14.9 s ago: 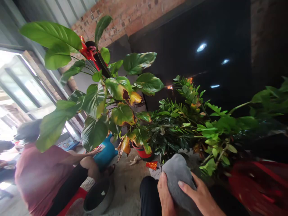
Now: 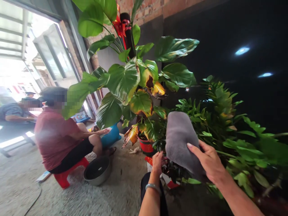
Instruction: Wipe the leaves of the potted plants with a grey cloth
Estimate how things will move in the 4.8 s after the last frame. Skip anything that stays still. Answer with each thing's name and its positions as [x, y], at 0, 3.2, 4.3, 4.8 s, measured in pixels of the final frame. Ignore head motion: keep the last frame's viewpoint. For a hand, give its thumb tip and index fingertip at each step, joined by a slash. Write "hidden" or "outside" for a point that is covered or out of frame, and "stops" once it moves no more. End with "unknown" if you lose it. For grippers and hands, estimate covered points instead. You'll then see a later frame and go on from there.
grey cloth: [182, 143] [195, 206] hidden [169, 149]
left hand: [165, 150]/[164, 155] [184, 206]/[181, 194] unknown
right hand: [186, 147]/[183, 146] [204, 198]/[198, 193] [201, 156]/[202, 158] [191, 161]/[195, 171]

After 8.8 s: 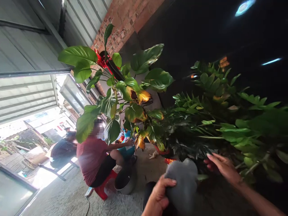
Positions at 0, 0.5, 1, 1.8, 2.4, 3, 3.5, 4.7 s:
grey cloth: [182, 182] [191, 189] [192, 178] [182, 132] [182, 131] [175, 144] [173, 142] [180, 172]
left hand: [175, 186]/[175, 179] [183, 180]/[184, 177] [190, 173]/[187, 169] [177, 135]/[177, 132] [180, 134]/[179, 134] [177, 150]/[174, 149] [172, 148]/[171, 147] [176, 168]/[175, 169]
right hand: [206, 155]/[206, 158] [207, 154]/[206, 158] [209, 154]/[209, 159] stops

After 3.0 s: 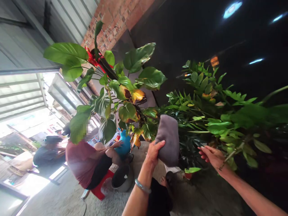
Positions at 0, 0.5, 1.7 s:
grey cloth: [168, 140] [166, 138] [173, 165]
left hand: [169, 145]/[168, 145] [165, 144]/[164, 143] [169, 162]/[169, 164]

